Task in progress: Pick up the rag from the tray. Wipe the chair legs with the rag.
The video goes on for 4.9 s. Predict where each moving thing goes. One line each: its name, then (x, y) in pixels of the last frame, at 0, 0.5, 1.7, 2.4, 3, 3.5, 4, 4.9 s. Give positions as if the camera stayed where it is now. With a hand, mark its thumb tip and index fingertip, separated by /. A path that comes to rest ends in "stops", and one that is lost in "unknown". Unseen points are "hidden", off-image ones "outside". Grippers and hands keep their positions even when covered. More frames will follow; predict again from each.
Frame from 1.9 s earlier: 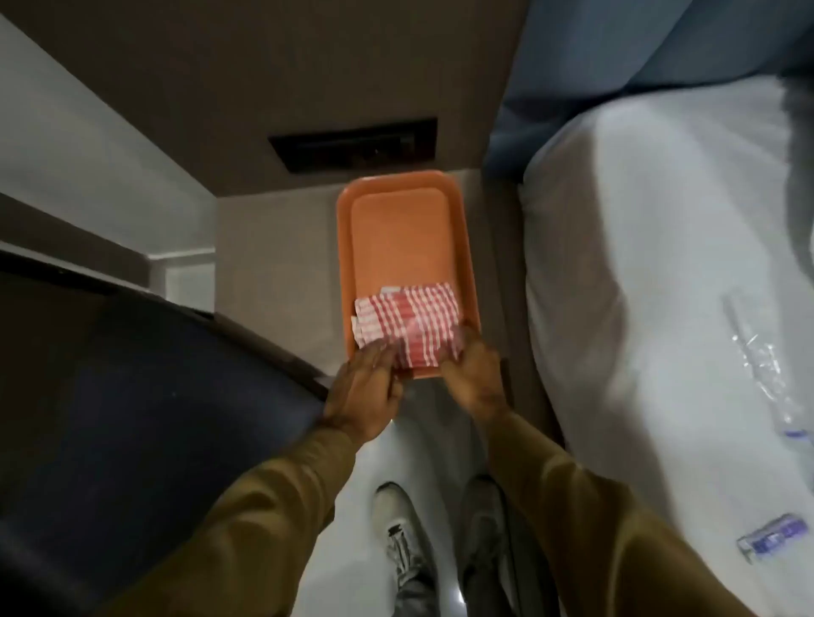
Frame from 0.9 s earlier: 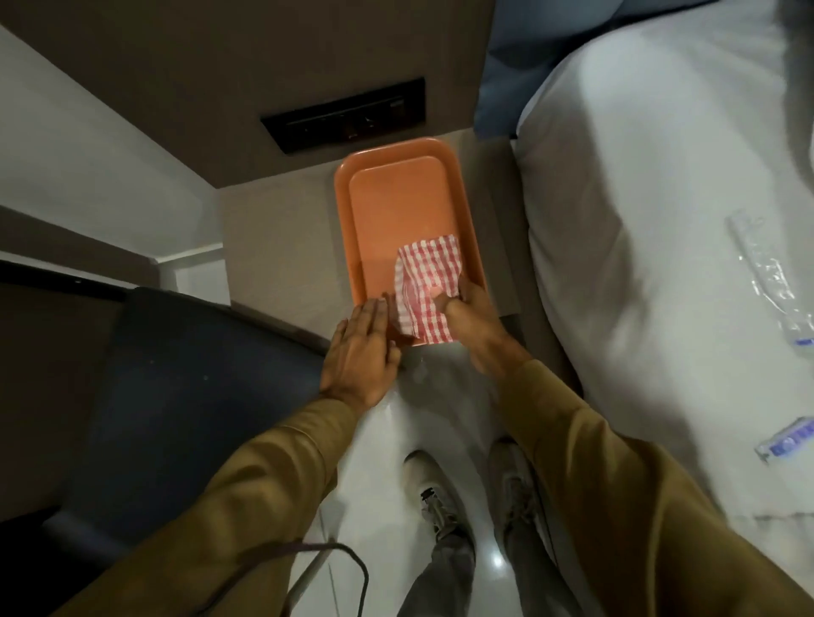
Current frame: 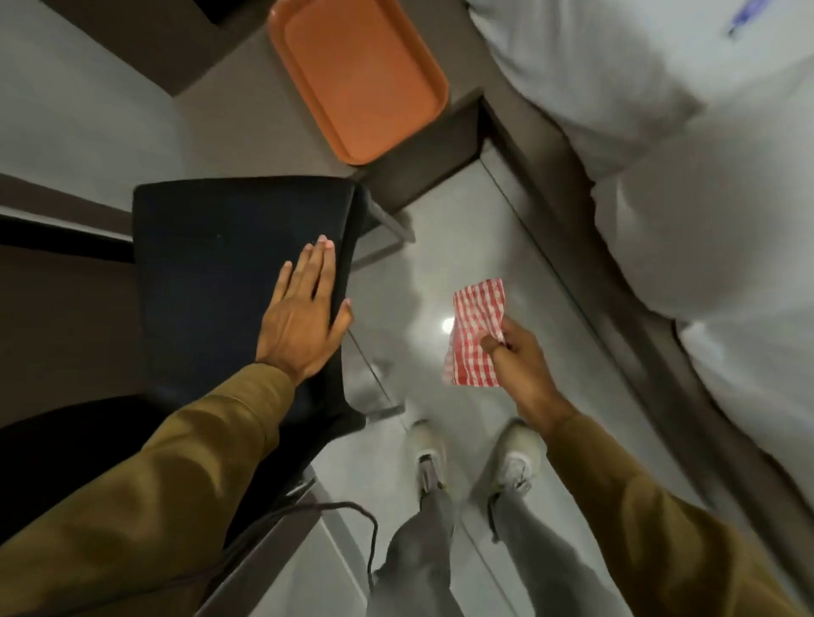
red and white checkered rag: (476, 333) (415, 447) (384, 409) (379, 401) (385, 403) (375, 409) (369, 411) (368, 418)
left hand: (347, 297)/(325, 242) (353, 333)/(330, 284) (354, 336)/(333, 293) (354, 337)/(332, 293) (353, 337)/(329, 293) (356, 337)/(333, 292) (356, 339)/(334, 293) (356, 343)/(340, 294)
right hand: (486, 332)/(482, 317) (423, 455)/(421, 442) (381, 423)/(381, 407) (382, 420)/(377, 407) (391, 408)/(387, 402) (375, 424)/(374, 411) (370, 426)/(369, 411) (373, 427)/(367, 416)

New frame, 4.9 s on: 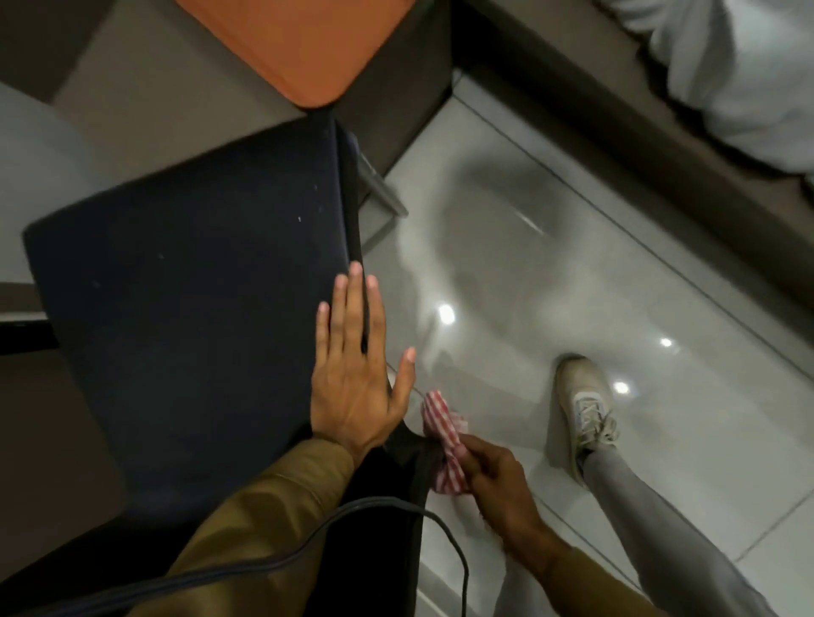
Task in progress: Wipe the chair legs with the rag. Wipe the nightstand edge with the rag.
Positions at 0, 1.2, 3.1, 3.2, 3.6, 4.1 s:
red and white checkered rag: (445, 439) (405, 144) (384, 161) (374, 145) (372, 155) (367, 120)
left hand: (406, 342)/(363, 278) (353, 127)/(322, 76) unknown
right hand: (457, 449)/(442, 437) (431, 159)/(418, 142) (386, 172)/(380, 164) (383, 160)/(372, 144) (382, 185)/(377, 160) (361, 166)/(363, 131)

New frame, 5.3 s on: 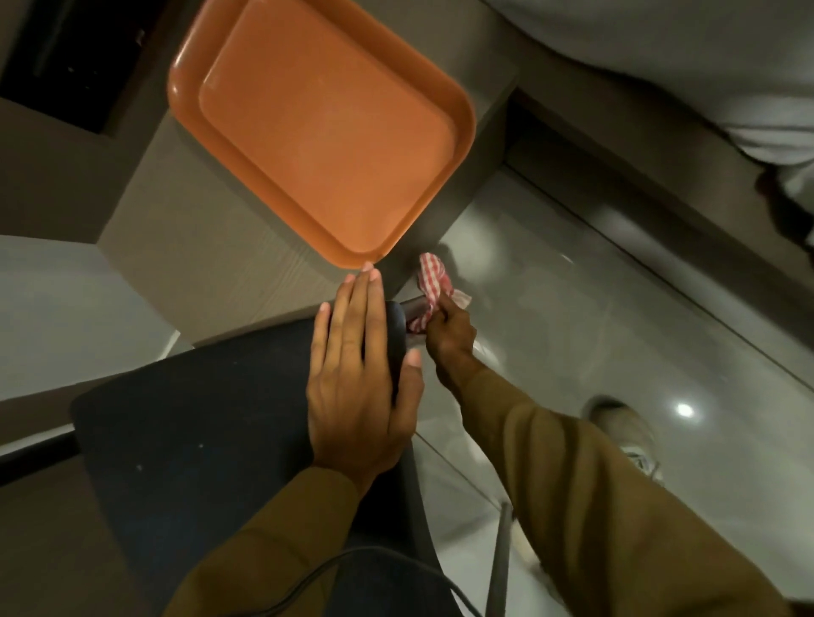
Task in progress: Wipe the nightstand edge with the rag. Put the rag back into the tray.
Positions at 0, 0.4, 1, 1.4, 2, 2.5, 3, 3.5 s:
red and white checkered rag: (434, 288) (411, 291) (429, 290) (413, 295) (405, 293) (380, 170) (370, 144) (364, 154)
left hand: (406, 342)/(369, 275) (402, 343)/(364, 279) (399, 339)/(364, 272) (412, 340)/(372, 272) (312, 267)/(339, 242) (356, 201)/(311, 201) (377, 183)/(300, 160) (372, 204)/(316, 179)
right hand: (437, 308)/(434, 294) (418, 335)/(412, 304) (438, 309)/(428, 289) (427, 339)/(412, 304) (480, 234)/(409, 252) (416, 79)/(412, 86) (395, 70)/(382, 78) (366, 74)/(386, 76)

